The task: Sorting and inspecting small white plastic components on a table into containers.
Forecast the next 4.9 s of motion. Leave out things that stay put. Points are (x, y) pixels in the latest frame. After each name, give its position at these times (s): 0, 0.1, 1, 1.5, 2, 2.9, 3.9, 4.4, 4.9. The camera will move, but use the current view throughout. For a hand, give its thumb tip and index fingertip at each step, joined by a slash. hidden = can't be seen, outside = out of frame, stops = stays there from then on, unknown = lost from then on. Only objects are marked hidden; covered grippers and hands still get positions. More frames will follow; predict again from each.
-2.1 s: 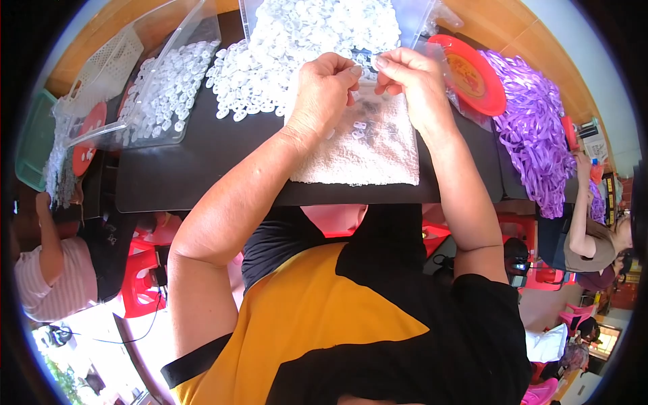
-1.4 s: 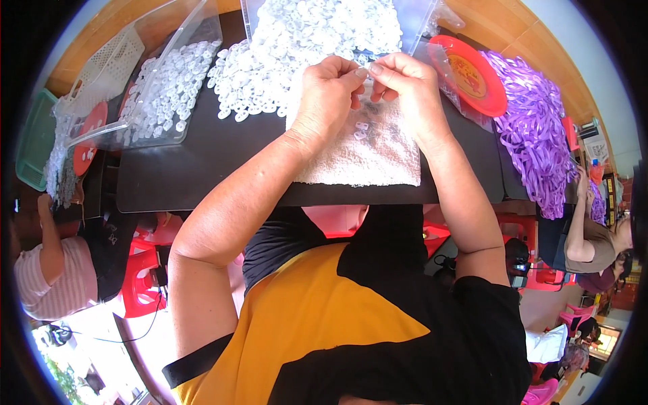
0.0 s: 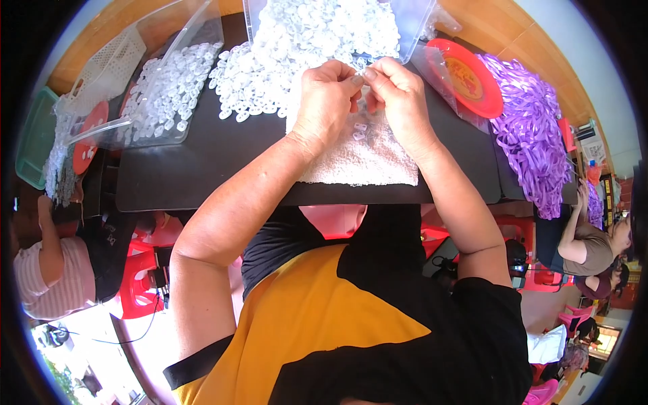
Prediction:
small white plastic clip: (362, 76) (365, 75) (430, 109) (425, 108) (397, 110) hidden hidden hidden hidden
left hand: (362, 76)/(362, 83) (364, 76)/(364, 82) (374, 89)/(376, 91) (375, 92)/(378, 93) (393, 116)/(397, 98) (353, 46)/(344, 33) unknown
right hand: (366, 72)/(365, 82) (370, 70)/(370, 81) (430, 109)/(439, 112) (431, 109)/(435, 110) (404, 105)/(402, 113) (436, 93)/(428, 104) (404, 88)/(410, 94) (394, 63)/(395, 65) (405, 68)/(402, 68)

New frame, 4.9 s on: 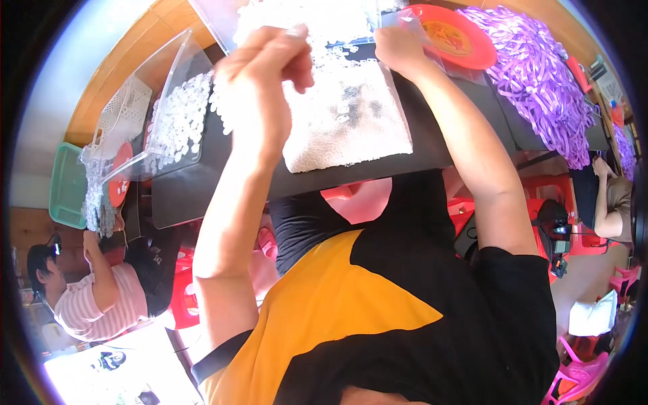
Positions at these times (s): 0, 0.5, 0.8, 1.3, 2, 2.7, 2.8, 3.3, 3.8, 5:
small white plastic clip: hidden hidden hidden hidden hidden (334, 50) (327, 51) (302, 48) (313, 51) (326, 56)
left hand: (294, 40)/(301, 54) (304, 48)/(315, 55) (374, 109)/(412, 61) outside/(395, 306) (226, 197)/(240, 120) (327, 53)/(326, 52) (327, 55)/(325, 54) (296, 49)/(301, 51) (301, 53)/(306, 57) (322, 56)/(324, 55)
right hand: (381, 44)/(379, 44) (373, 40)/(373, 40) (361, 45)/(363, 43) (359, 44)/(362, 45) (352, 43)/(358, 44) (338, 48)/(333, 57) (335, 47)/(331, 57) (337, 58)/(341, 61) (350, 103)/(352, 100) (380, 63)/(379, 61)

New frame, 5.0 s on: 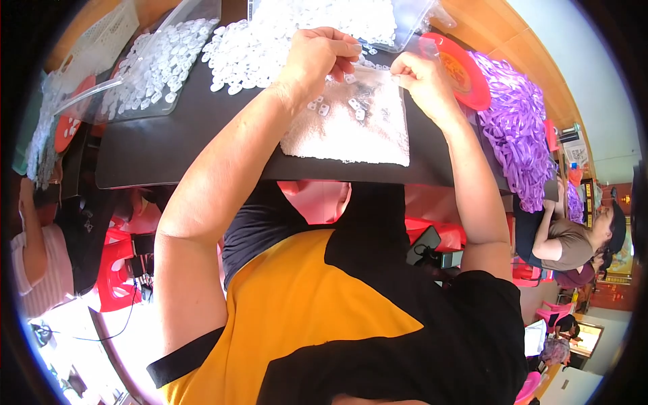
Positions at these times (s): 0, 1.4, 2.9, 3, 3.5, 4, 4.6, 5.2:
small white plastic clip: (359, 49) (367, 56) stops
left hand: (356, 47)/(356, 47) (363, 56)/(362, 59) (367, 60)/(364, 62) (366, 61)/(364, 62) (360, 60)/(360, 60) (360, 63)/(359, 66) stops
right hand: (397, 75)/(397, 73) (378, 60)/(376, 51) (378, 63)/(379, 55) (377, 63)/(378, 55) (372, 63)/(372, 51) (379, 62)/(379, 51) (375, 61)/(377, 50) (378, 62)/(380, 59)

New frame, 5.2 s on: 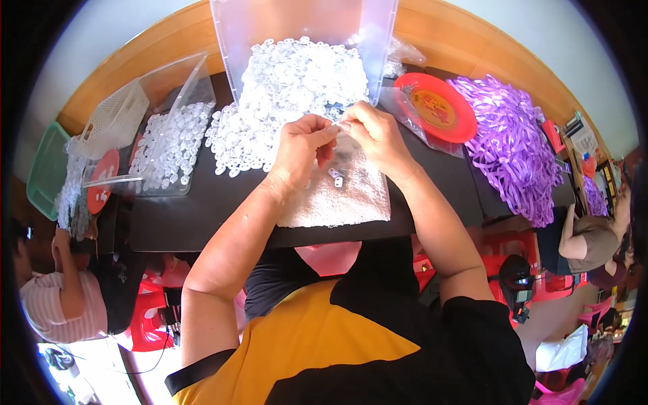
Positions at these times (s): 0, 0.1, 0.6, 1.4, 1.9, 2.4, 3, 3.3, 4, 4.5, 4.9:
small white plastic clip: (339, 125) (340, 126) (337, 121) (335, 119) (297, 104) (308, 107) (320, 112) (322, 117) (336, 122) (339, 119) (334, 122)
left hand: (336, 128)/(334, 133) (334, 127)/(333, 132) (334, 119)/(333, 125) (331, 119)/(332, 124) (294, 103)/(294, 106) (307, 108)/(306, 109) (319, 114)/(319, 116) (323, 117)/(321, 119) (334, 124)/(334, 127) stops
right hand: (348, 125)/(349, 122) (346, 124)/(347, 121) (354, 108)/(356, 107) (342, 117)/(341, 115) (352, 107)/(353, 102) (347, 118)/(342, 113) (380, 143)/(374, 141) (376, 137)/(377, 134) (360, 120)/(363, 120) (344, 111)/(344, 114) (337, 119)/(337, 121)

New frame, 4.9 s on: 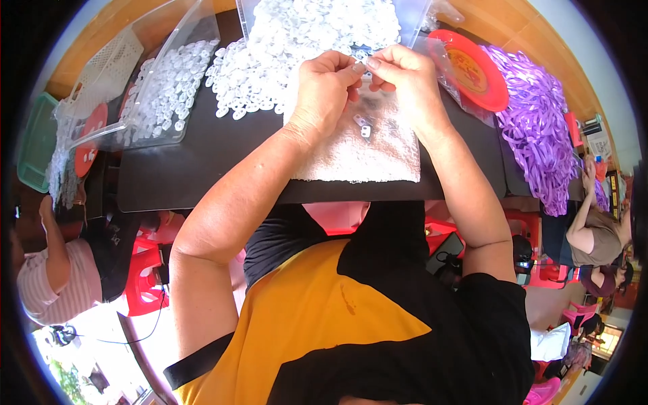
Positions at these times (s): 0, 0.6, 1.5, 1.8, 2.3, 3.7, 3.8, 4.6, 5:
small white plastic clip: (364, 65) (368, 68) (422, 90) (424, 88) (406, 82) hidden hidden hidden hidden
left hand: (362, 66)/(363, 72) (367, 68)/(364, 75) (363, 69)/(364, 73) (363, 73)/(363, 76) (369, 80)/(372, 78) (137, 14)/(133, 15) (134, 19)/(128, 19) (338, 73)/(336, 77) (367, 63)/(369, 72)
right hand: (369, 62)/(368, 65) (373, 66)/(374, 74) (423, 90)/(434, 92) (421, 88)/(429, 89) (412, 84)/(420, 92) (386, 57)/(386, 69) (386, 56)/(386, 68) (385, 68)/(389, 70) (378, 79)/(377, 59)

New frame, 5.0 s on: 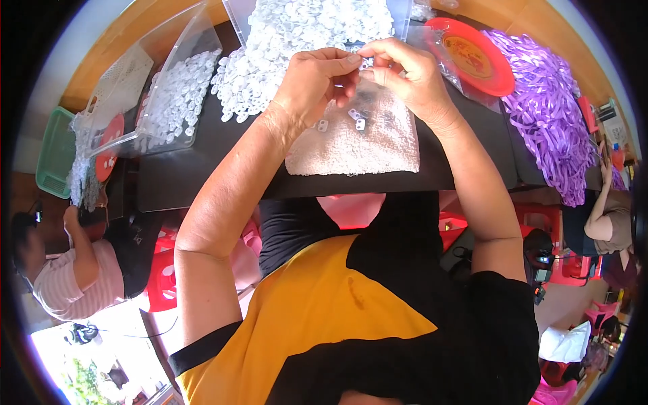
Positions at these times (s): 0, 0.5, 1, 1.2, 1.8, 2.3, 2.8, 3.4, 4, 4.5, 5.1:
small white plastic clip: (367, 63) (366, 65) (343, 54) (342, 52) (339, 49) (342, 54) (345, 60) (351, 63) hidden hidden (345, 59)
left hand: (356, 57)/(360, 66) (356, 62)/(361, 71) (335, 53)/(341, 59) (333, 53)/(337, 58) (330, 48)/(337, 52) (335, 53)/(338, 54) (341, 59)/(341, 61) (345, 61)/(348, 62) (315, 43)/(322, 40) (318, 50)/(323, 50) (337, 57)/(339, 59)
right hand: (368, 72)/(365, 53) (362, 73)/(365, 65) (391, 79)/(388, 76) (378, 93)/(371, 94) (370, 92)/(365, 89) (370, 82)/(373, 77) (402, 81)/(401, 77) (394, 86)/(397, 85) (318, 87)/(312, 85) (323, 93)/(315, 87) (358, 53)/(349, 45)

